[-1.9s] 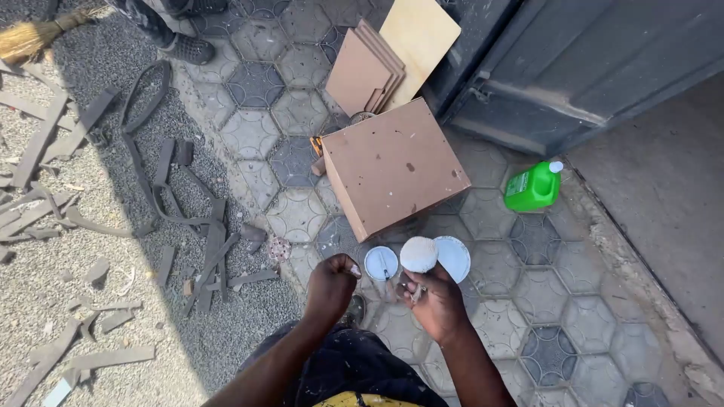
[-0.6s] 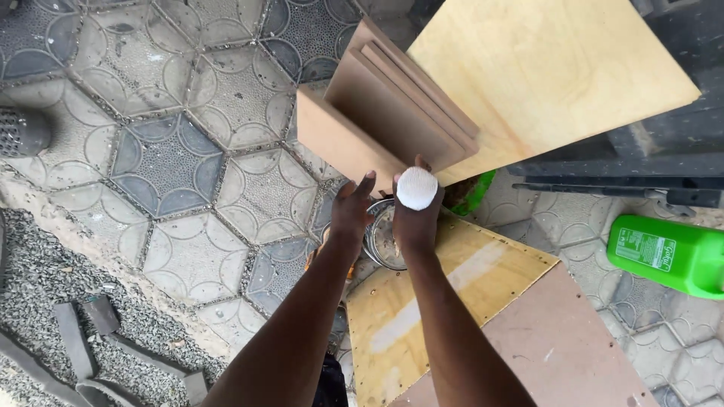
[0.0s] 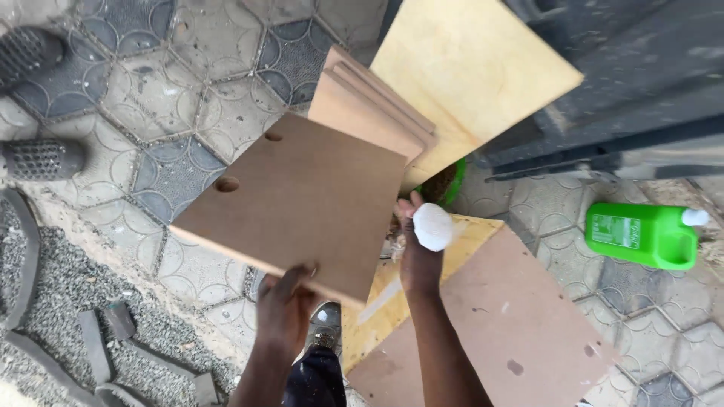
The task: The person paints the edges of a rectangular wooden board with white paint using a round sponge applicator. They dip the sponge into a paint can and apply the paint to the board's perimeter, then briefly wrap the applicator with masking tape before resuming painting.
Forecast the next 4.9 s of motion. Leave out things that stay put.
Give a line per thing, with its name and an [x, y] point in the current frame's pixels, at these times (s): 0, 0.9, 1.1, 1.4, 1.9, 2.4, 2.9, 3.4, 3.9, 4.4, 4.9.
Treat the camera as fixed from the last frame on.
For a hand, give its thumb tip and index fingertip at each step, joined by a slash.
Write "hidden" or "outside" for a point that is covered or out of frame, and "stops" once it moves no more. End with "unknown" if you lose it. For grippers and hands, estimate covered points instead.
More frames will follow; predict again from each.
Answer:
round white sponge applicator: [433, 227] outside outside outside outside outside outside outside outside outside outside
brown board with two round holes: [296, 206] [509, 370] [505, 360] [505, 360] [505, 360] [505, 360] [505, 360] [505, 360] [505, 360] [505, 360] [513, 359]
left hand: [313, 267]/[312, 276] outside/[530, 370] outside outside outside outside outside outside outside outside [602, 397]/[596, 358]
right hand: [407, 213]/[412, 195] outside outside outside [557, 406]/[556, 403] [559, 406]/[554, 405] outside outside outside outside outside

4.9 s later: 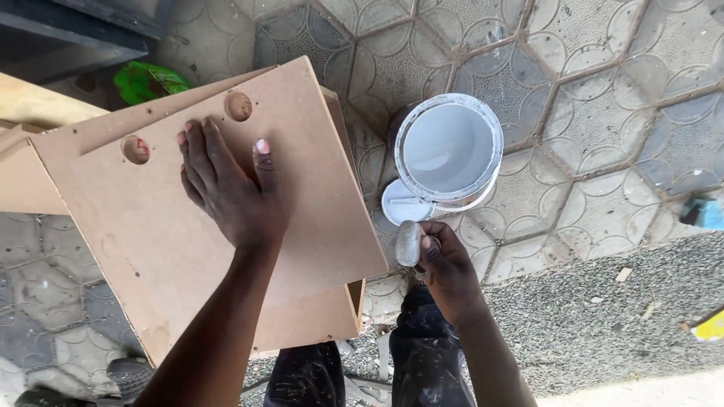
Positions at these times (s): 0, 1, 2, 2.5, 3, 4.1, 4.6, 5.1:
round white sponge applicator: [408, 243] [422, 282] [353, 156] [324, 83] [341, 138] [369, 213] [377, 133] [400, 190]
brown board with two round holes: [238, 198] [235, 199] [241, 206] [243, 211] [242, 209] [241, 209] [242, 201] [259, 235]
left hand: [263, 143]/[208, 120] [284, 133]/[212, 112] [290, 145]/[213, 116] [292, 151]/[212, 119] [292, 150]/[209, 118] [284, 145]/[206, 120] [286, 145]/[209, 119] [309, 189]/[251, 156]
right hand: [424, 238]/[416, 233] [430, 280]/[425, 268] [347, 136]/[335, 143] [334, 62]/[326, 73] [352, 125]/[349, 122] [385, 201]/[396, 215] [384, 151]/[380, 158] [414, 184]/[402, 176]

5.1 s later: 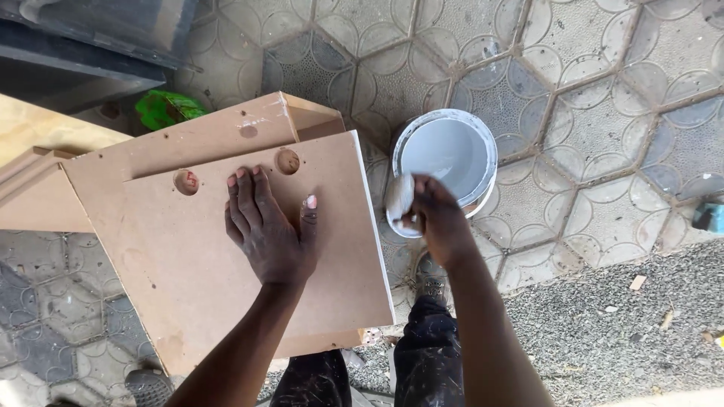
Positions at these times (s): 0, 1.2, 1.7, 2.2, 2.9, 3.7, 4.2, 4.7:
round white sponge applicator: [399, 197] [376, 187] [378, 185] [412, 307] [379, 254] [355, 117] [395, 250] [387, 149]
left hand: [312, 198]/[257, 169] [326, 201]/[266, 170] [326, 199]/[267, 167] [322, 198]/[263, 169] stops
right hand: [412, 190]/[401, 183] [357, 161]/[346, 179] [368, 167]/[359, 170] [424, 298]/[425, 318] [386, 266]/[375, 245] [350, 106]/[347, 95] [400, 243]/[398, 244] [401, 148]/[391, 135]

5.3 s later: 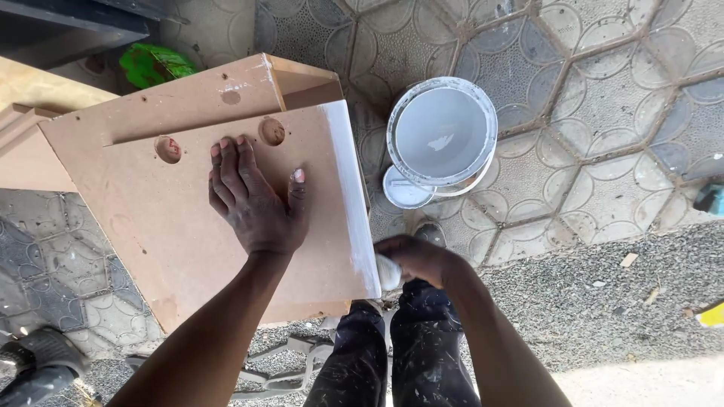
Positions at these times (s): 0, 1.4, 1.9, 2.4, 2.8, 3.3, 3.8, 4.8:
round white sponge applicator: [387, 272] [443, 219] [423, 227] [361, 249] [353, 229] [365, 213] [383, 233] [404, 235]
brown board with two round holes: [249, 215] [238, 226] [223, 224] stops
left hand: [302, 172]/[243, 138] [299, 175]/[239, 144] [322, 255]/[323, 247] [355, 283]/[359, 280] [362, 274]/[367, 268] [371, 261]/[368, 248] [373, 277]/[376, 264] [383, 280]/[379, 264]
right hand: [374, 245]/[368, 249] [449, 230]/[436, 232] [424, 253]/[404, 241] [380, 275]/[388, 235] [395, 296]/[416, 257] [468, 302]/[455, 291] [463, 273]/[433, 285] [411, 273]/[411, 271]

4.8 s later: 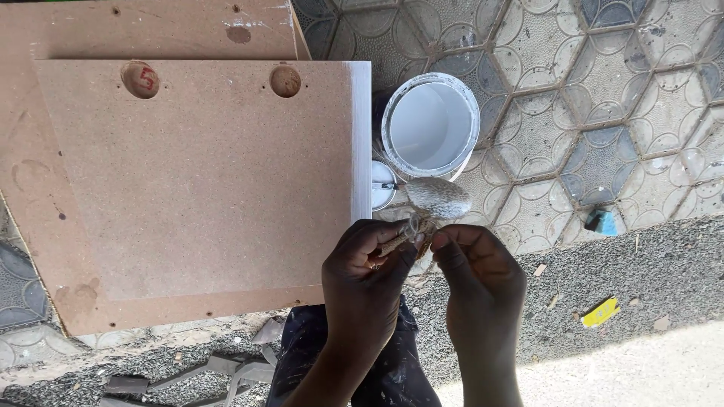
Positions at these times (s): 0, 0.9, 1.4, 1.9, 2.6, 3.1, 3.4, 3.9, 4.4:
round white sponge applicator: [437, 199] [447, 228] [433, 220] [433, 211] [398, 206] [428, 214] [428, 213] [424, 218] [424, 242]
left hand: [416, 243]/[413, 226] [405, 247]/[407, 238] [384, 233]/[396, 235] [383, 233]/[397, 232] [398, 243]/[398, 230] [395, 233]/[402, 232] [393, 233]/[396, 225] [405, 241]/[408, 231] [403, 263]/[411, 261]
right hand: [436, 241]/[435, 239] [430, 257]/[433, 269] [433, 243]/[412, 208] [425, 236]/[420, 221] [398, 244]/[407, 248] [425, 244]/[438, 240] [425, 243]/[440, 239] [408, 249]/[432, 253] [425, 290]/[441, 283]

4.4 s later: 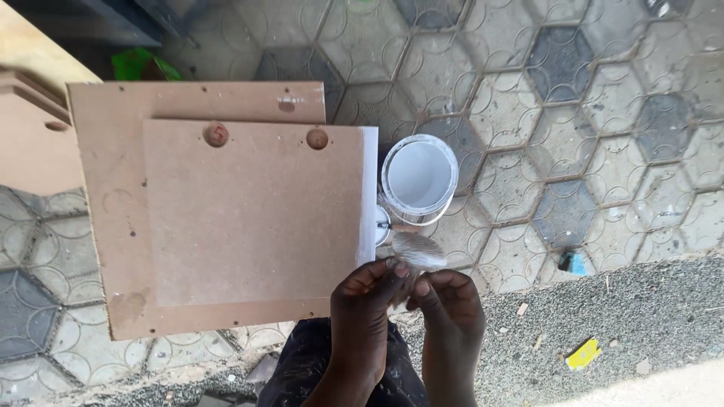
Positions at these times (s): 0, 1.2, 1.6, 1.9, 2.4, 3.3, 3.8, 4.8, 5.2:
round white sponge applicator: [419, 252] outside outside outside hidden hidden hidden hidden hidden
left hand: [404, 266]/[409, 266] outside outside outside unknown
right hand: [420, 286]/[431, 283] outside outside outside unknown

